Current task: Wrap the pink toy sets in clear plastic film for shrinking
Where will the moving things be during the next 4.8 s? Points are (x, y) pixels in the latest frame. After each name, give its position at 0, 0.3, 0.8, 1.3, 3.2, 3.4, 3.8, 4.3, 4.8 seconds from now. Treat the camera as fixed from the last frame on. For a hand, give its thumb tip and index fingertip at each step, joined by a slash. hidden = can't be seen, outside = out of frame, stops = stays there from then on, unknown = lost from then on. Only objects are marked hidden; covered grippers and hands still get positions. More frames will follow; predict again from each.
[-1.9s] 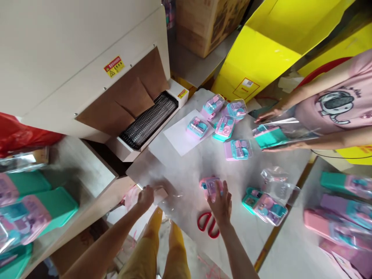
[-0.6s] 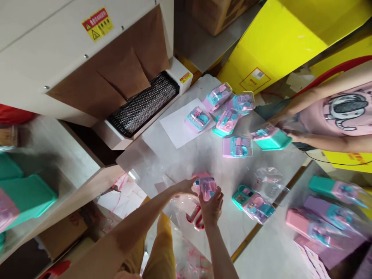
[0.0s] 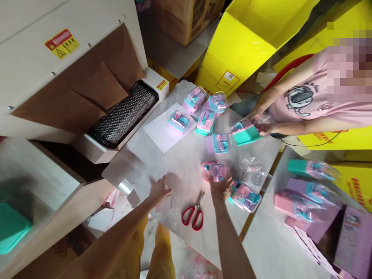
pink toy set with clear lid: (214, 172) (223, 170) (238, 165) stops
teal and pink toy set: (205, 122) (205, 122) (205, 122) (205, 122) (205, 122) (205, 122) (205, 117) (193, 165) (197, 183)
purple and blue toy set: (178, 122) (178, 122) (178, 122) (178, 122) (179, 120) (178, 120) (163, 133) stops
right hand: (210, 173)/(227, 172) (221, 172)/(239, 167) (243, 169)/(260, 167) (252, 165)/(258, 159) (181, 129)/(186, 113) (179, 131)/(184, 116) (198, 119)/(216, 112) (192, 173)/(198, 157) (201, 192)/(213, 183)

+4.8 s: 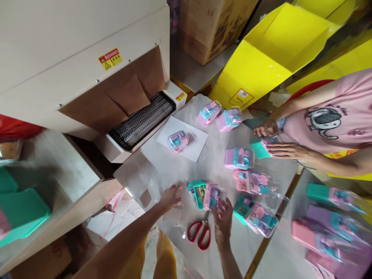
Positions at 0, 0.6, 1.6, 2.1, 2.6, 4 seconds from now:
clear plastic film bag: (174, 217) (180, 220) (193, 230) (193, 232) (192, 236) (173, 227)
left hand: (180, 198)/(181, 188) (190, 204)/(191, 185) (203, 207)/(195, 188) (205, 205)/(193, 186) (204, 212)/(190, 188) (189, 209)/(188, 196)
right hand: (213, 205)/(224, 197) (215, 205)/(225, 197) (201, 206)/(213, 194) (199, 208)/(212, 194) (201, 210)/(213, 198) (198, 197)/(217, 192)

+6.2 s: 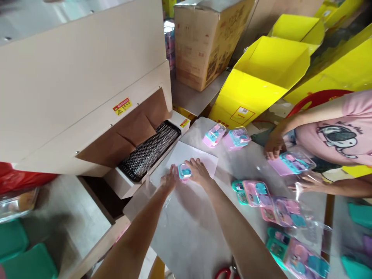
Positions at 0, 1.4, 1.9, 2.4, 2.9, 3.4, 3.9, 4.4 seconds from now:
purple and blue toy set: (185, 170) (208, 216) (211, 222) (215, 228) (213, 223) (207, 229) (203, 232) (203, 239)
red-handled scissors: (228, 272) (228, 272) (228, 272) (228, 272) outside outside outside outside
left hand: (174, 181)/(175, 168) (209, 230)/(201, 206) (214, 236)/(203, 216) (207, 246)/(207, 217) (206, 228)/(202, 212) (196, 232)/(198, 211) (190, 236)/(194, 216) (187, 243)/(196, 227)
right hand: (193, 173)/(184, 163) (214, 226)/(221, 221) (221, 231)/(223, 233) (227, 245)/(224, 241) outside/(235, 266) outside/(237, 271) outside/(219, 276) outside

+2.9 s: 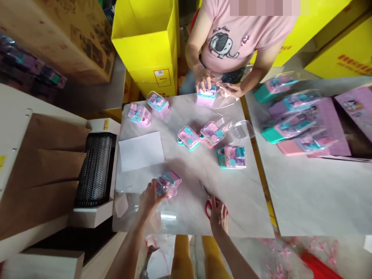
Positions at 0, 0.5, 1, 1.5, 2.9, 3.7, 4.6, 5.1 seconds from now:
purple and blue toy set: (168, 184) (167, 191) (166, 195) (170, 200) (176, 202) (180, 204) (182, 212) (179, 202)
red-handled scissors: (213, 203) (204, 203) (191, 214) (199, 212) (204, 216) (216, 195) stops
left hand: (165, 192)/(158, 183) (161, 200)/(156, 185) (158, 206)/(155, 191) (160, 212)/(163, 196) (160, 213)/(170, 202) (165, 212)/(173, 201) (166, 222)/(175, 209) (168, 216)/(175, 201)
right hand: (213, 209)/(210, 194) (199, 209)/(199, 199) (187, 210)/(184, 214) (193, 203)/(190, 212) (196, 212)/(195, 220) (198, 199)/(192, 193) (185, 196)/(184, 200) (204, 190)/(200, 185)

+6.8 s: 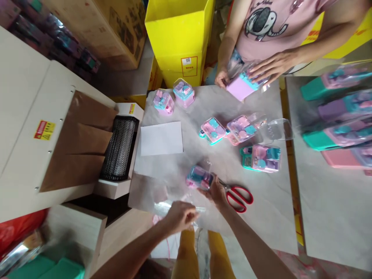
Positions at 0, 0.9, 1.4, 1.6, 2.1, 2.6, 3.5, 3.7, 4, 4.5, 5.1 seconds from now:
purple and blue toy set: (199, 177) (204, 180) (195, 185) (195, 186) (196, 186) (197, 186) (197, 186) (196, 186) (195, 186) stops
clear plastic film bag: (159, 192) (145, 195) (161, 196) (159, 198) (160, 203) (161, 207) (173, 226) (181, 226) (181, 226) (179, 223) (177, 224)
left hand: (197, 212)/(188, 219) (143, 188)/(146, 196) (181, 190)/(184, 174) (194, 195)/(195, 173) (195, 195)/(195, 176) (195, 195)/(194, 175) (199, 194)/(188, 181) (200, 196)/(189, 184) (199, 196)/(190, 184) stops
right hand: (202, 188)/(208, 174) (207, 188)/(211, 173) (196, 193)/(201, 177) (195, 194)/(198, 177) (198, 194)/(199, 178) (197, 195)/(200, 177) (196, 195)/(196, 178) (194, 195)/(197, 178) (191, 196)/(199, 177) (191, 196)/(192, 176) (193, 195)/(193, 175)

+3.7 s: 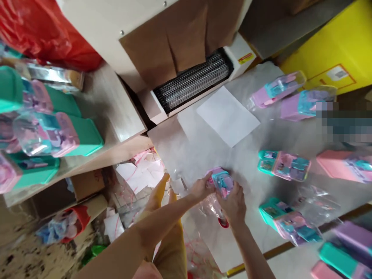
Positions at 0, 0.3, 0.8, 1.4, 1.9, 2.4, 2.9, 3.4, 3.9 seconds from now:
left hand: (215, 190)/(211, 172) (215, 189)/(212, 173) (215, 186)/(212, 173) (215, 187)/(213, 173) (217, 187)/(213, 172) (216, 187)/(213, 173) (218, 186)/(214, 171) (219, 188)/(219, 170) (221, 187)/(220, 171)
right hand: (217, 187)/(232, 179) (215, 185)/(232, 180) (214, 184)/(231, 174) (216, 186)/(231, 174) (216, 185)/(227, 174) (214, 179)/(226, 172) (215, 176)/(228, 171) (220, 187)/(233, 174) (220, 187)/(232, 175)

